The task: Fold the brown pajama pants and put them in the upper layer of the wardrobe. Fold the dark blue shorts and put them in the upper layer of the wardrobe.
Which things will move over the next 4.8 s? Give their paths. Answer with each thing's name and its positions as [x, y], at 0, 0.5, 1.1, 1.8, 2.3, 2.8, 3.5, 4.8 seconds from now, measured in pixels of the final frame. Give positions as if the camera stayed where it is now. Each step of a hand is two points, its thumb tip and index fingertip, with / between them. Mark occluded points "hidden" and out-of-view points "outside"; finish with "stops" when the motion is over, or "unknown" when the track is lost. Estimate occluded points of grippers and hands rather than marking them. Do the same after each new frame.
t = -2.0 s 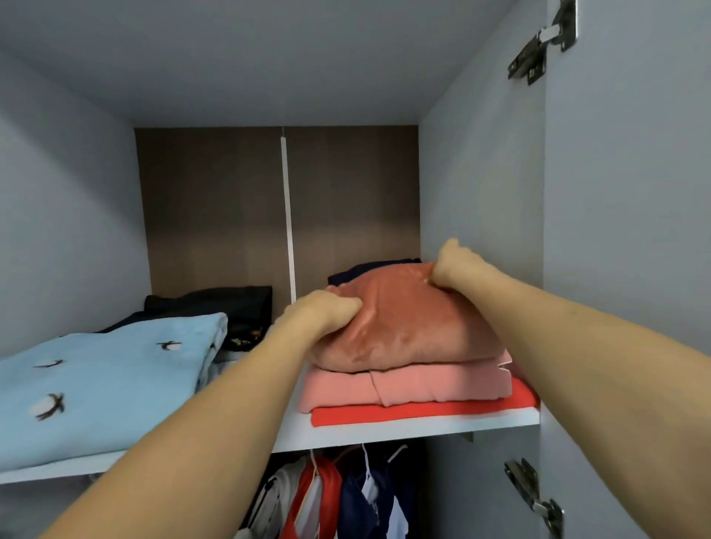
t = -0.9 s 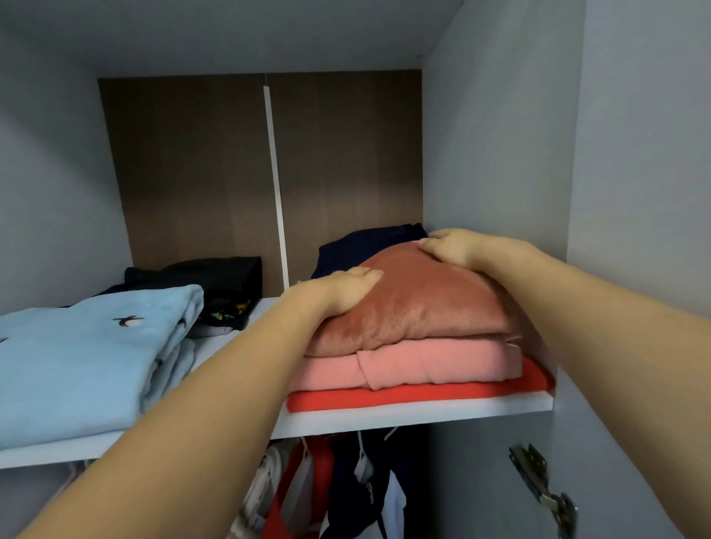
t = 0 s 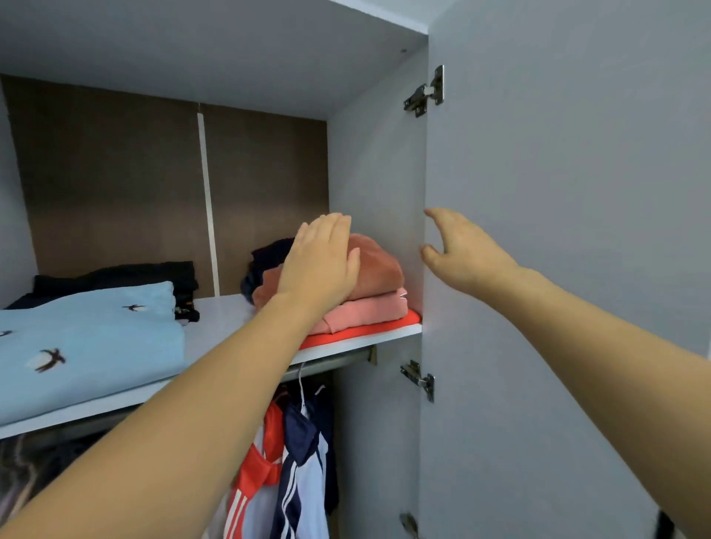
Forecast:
left hand: [353, 248]/[345, 218] outside unknown
right hand: [424, 244]/[429, 206] outside unknown

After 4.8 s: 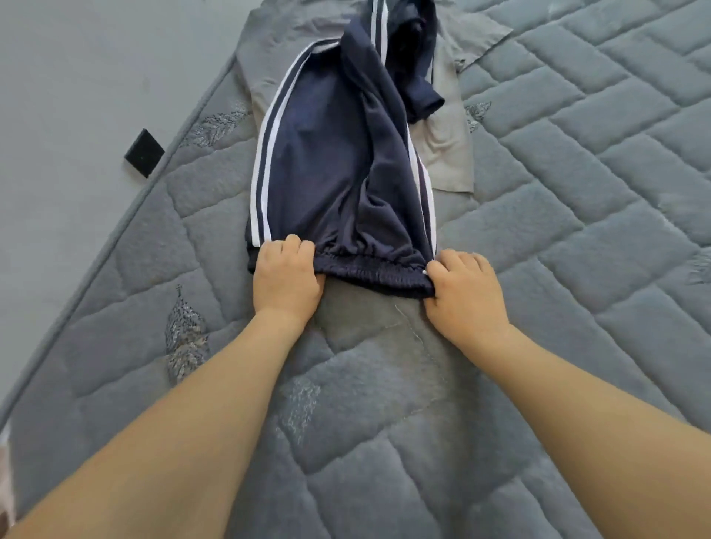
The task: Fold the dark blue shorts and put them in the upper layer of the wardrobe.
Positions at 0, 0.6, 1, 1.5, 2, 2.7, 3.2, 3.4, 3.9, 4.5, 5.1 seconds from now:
left hand: [310, 268]/[302, 261] outside unknown
right hand: [439, 293]/[440, 286] outside unknown

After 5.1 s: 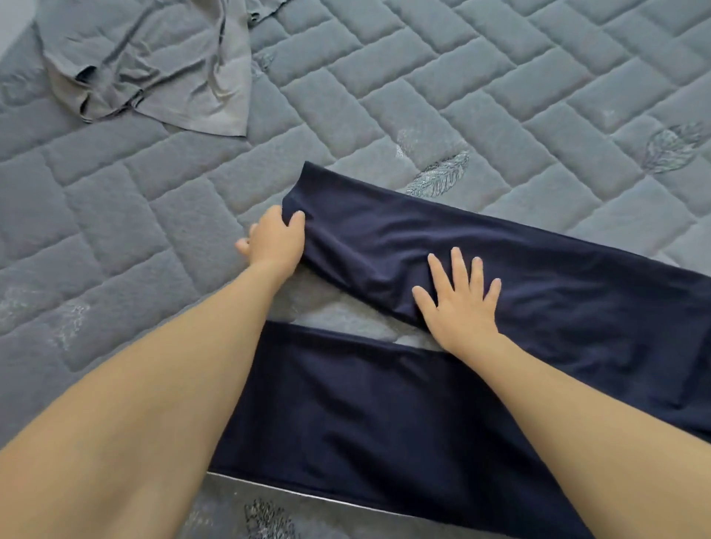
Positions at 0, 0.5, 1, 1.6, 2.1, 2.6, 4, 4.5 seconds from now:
dark blue pants with white stripes: [544, 333] [561, 319] [608, 386] [595, 396] [696, 375] [594, 448] [466, 399] [301, 433]
left hand: [299, 209]/[293, 228] [406, 262]/[392, 226] [437, 266]/[419, 229] [649, 307]/[649, 271] [686, 257]/[697, 251] outside/[634, 517] [229, 403]/[196, 397] [189, 418]/[200, 413]
right hand: [417, 288]/[433, 255] [462, 274]/[483, 242] [607, 310]/[610, 278] outside outside outside [337, 376]/[344, 349] [212, 334]/[208, 338]

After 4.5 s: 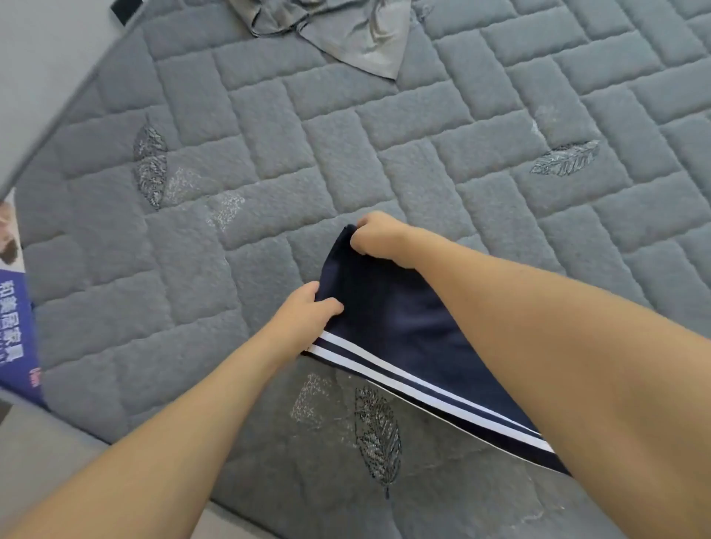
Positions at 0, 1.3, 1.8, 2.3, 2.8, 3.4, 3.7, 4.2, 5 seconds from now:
dark blue pants with white stripes: [428, 339] outside outside outside [676, 458] [699, 484] [709, 488] [680, 467] [681, 466]
left hand: [341, 304]/[339, 306] outside [673, 360]/[640, 343] [645, 366]/[623, 361] [572, 342]/[581, 342] outside outside [653, 439]/[654, 408] outside/[703, 378]
right hand: [362, 243]/[360, 245] outside outside [624, 480]/[623, 455] [602, 534]/[595, 494] outside outside outside outside

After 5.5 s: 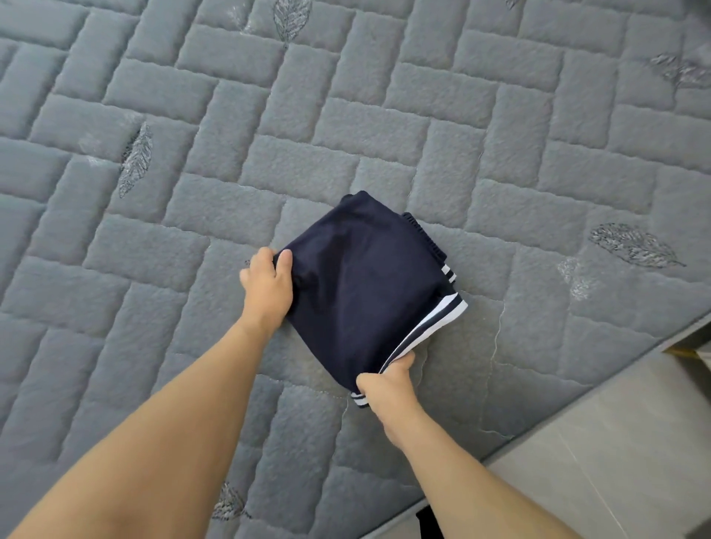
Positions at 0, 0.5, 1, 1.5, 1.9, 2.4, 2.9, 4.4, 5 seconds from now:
dark blue pants with white stripes: [364, 289] [363, 301] [379, 307] [597, 310] hidden hidden hidden hidden hidden
left hand: [281, 251]/[282, 274] [315, 247]/[293, 260] [394, 240]/[385, 226] outside unknown
right hand: [366, 383]/[390, 343] [386, 339]/[419, 332] [423, 276]/[418, 278] outside unknown

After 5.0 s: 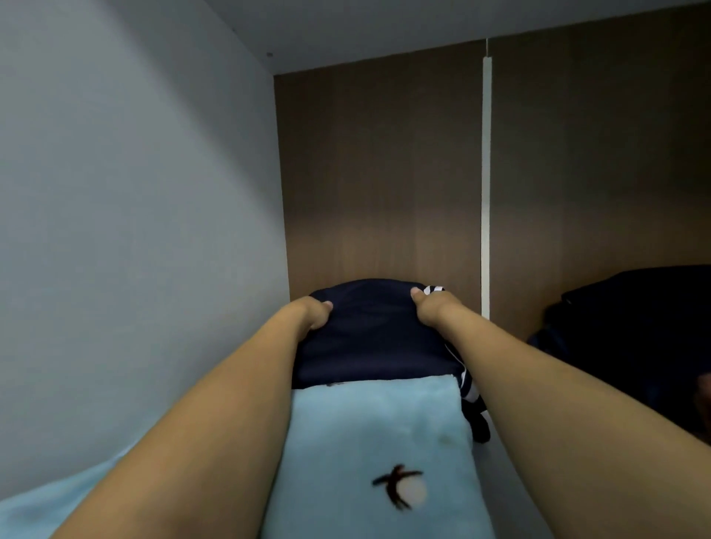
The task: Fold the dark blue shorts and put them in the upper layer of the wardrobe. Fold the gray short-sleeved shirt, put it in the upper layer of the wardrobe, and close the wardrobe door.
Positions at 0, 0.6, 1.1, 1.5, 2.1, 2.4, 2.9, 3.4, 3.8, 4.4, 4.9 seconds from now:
left hand: [328, 301]/[308, 309] [409, 260]/[396, 233] outside unknown
right hand: [418, 292]/[425, 289] [491, 242]/[509, 219] outside unknown

